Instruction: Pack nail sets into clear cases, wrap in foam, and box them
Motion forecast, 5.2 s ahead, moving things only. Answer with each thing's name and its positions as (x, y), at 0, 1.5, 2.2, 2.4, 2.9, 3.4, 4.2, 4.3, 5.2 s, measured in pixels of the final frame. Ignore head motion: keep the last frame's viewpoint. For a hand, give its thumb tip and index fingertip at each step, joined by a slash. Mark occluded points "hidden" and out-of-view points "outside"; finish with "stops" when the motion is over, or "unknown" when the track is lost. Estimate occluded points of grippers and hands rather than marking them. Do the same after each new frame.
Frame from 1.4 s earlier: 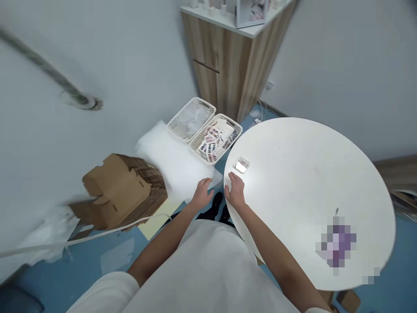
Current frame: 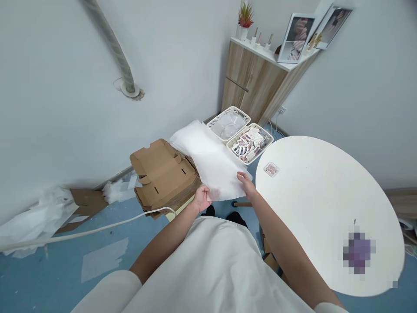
clear plastic case with nail set: (272, 170) (272, 170) (272, 170) (272, 170) (272, 170) (272, 170) (274, 169) (274, 169) (324, 229)
white foam wrapping sheet: (218, 170) (302, 214) (291, 215) (293, 212) (287, 212) (287, 208) (289, 214) stops
left hand: (210, 190)/(217, 187) (281, 217)/(280, 218) (280, 219)/(278, 209) (288, 224)/(292, 212) unknown
right hand: (239, 175)/(236, 173) (343, 224)/(341, 217) (328, 221)/(336, 212) (318, 235)/(326, 224) (308, 242)/(310, 231) (308, 224)/(310, 216) (279, 181)/(279, 173) (279, 181)/(279, 174) (321, 248)/(319, 231)

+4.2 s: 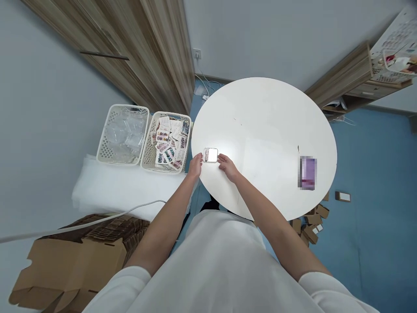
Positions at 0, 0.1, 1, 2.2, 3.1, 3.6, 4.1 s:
clear plastic case with nail set: (210, 155) (210, 156) (275, 189) (276, 200) (276, 200) (276, 200) (272, 197)
left hand: (199, 155)/(202, 154) (199, 155)/(203, 154) (259, 186)/(260, 182) (247, 205)/(248, 202) (253, 204)/(250, 205) (252, 189)/(250, 186) (256, 202)/(262, 196)
right hand: (220, 166)/(219, 154) (220, 167)/(219, 154) (280, 201)/(274, 186) (268, 211)/(268, 206) (274, 208)/(271, 210) (273, 196)/(272, 199) (274, 197)/(271, 193)

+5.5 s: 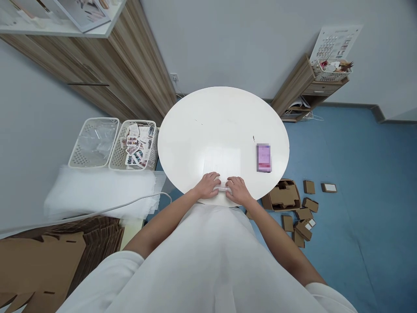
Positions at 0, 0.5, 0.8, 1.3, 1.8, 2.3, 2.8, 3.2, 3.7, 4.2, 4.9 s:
left hand: (218, 191)/(221, 186) (218, 186)/(221, 182) (216, 180)/(217, 176) (215, 173)/(213, 172) (216, 176)/(215, 169) (216, 182)/(222, 178) (218, 180)/(223, 171) (218, 183)/(223, 171) (219, 186)/(224, 174) (221, 188)/(226, 176) (217, 186)/(222, 178)
right hand: (228, 191)/(226, 187) (229, 186)/(227, 181) (230, 180)/(227, 176) (229, 173)/(228, 170) (232, 175)/(235, 166) (234, 185)/(238, 179) (232, 176)/(242, 173) (230, 166)/(235, 163) (229, 171)/(228, 168) (225, 171)/(222, 169) (227, 179)/(223, 170)

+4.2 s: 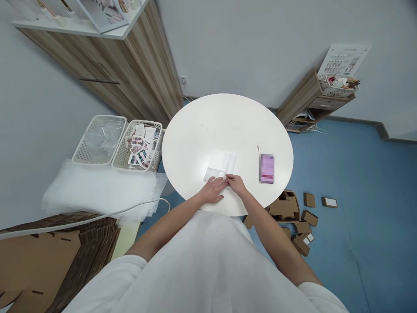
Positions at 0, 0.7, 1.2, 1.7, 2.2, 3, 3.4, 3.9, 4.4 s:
white foam wrapping sheet: (220, 172) (221, 173) (220, 174) (220, 175) (223, 172) (222, 171) (222, 170) (222, 175) (222, 181)
left hand: (222, 196)/(228, 184) (218, 194)/(224, 186) (211, 190)/(208, 182) (210, 177)/(197, 173) (218, 182)/(216, 181) (220, 198)/(224, 188) (218, 197)/(226, 184) (218, 192)/(222, 177) (215, 199)/(221, 184)
right hand: (227, 180)/(224, 176) (229, 187)/(225, 178) (224, 187)/(223, 177) (226, 187)/(224, 178) (225, 187)/(224, 178) (224, 190)/(225, 174) (225, 194)/(221, 181) (225, 192)/(220, 180) (222, 199)/(219, 186)

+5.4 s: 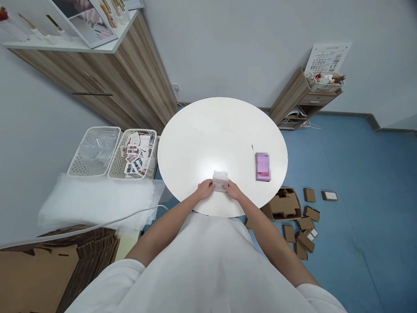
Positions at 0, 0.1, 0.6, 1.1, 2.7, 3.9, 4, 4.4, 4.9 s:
white foam wrapping sheet: (220, 181) (220, 181) (221, 180) (220, 181) (175, 154) stops
flat brown cardboard box blank: (34, 281) (34, 281) (34, 281) (34, 281) (34, 281) (34, 281) (34, 281) (25, 288) (38, 278)
left hand: (214, 185)/(214, 186) (214, 184)/(214, 183) (215, 182)/(212, 181) (209, 184)/(207, 183) (170, 164)/(170, 156) (144, 224)/(142, 219) (128, 238)/(125, 233) outside outside
right hand: (224, 186)/(222, 184) (224, 184)/(224, 181) (224, 182)/(229, 179) (234, 186)/(232, 184) (179, 165)/(182, 155) unknown

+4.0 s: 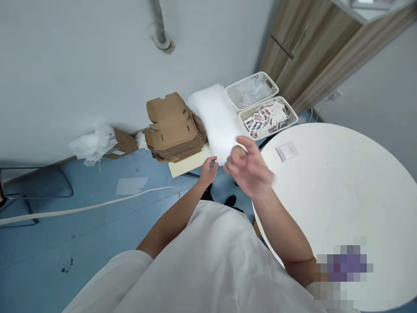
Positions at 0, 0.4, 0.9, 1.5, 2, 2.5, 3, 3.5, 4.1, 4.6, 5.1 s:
flat brown cardboard box blank: (170, 123) (171, 123) (173, 124) (168, 121) (171, 123) (170, 121) (168, 117) (169, 116) (213, 121) (294, 183) (301, 211)
left hand: (218, 163)/(218, 157) (158, 144)/(147, 137) (150, 141)/(149, 136) (159, 143)/(156, 134) (167, 145)/(169, 142) (162, 138)/(166, 141) (161, 136)/(165, 139) (161, 139)/(164, 135) (188, 137)/(184, 128) (261, 178)/(266, 169) (285, 198)/(286, 192)
right hand: (225, 157)/(224, 145) (194, 136)/(195, 125) (195, 129)/(195, 125) (184, 116)/(186, 118) (189, 118)/(191, 120) (183, 117)/(191, 113) (180, 131)/(189, 111) (190, 114)/(190, 112) (241, 138)/(244, 136) (306, 231)/(309, 229) (308, 252)/(307, 250)

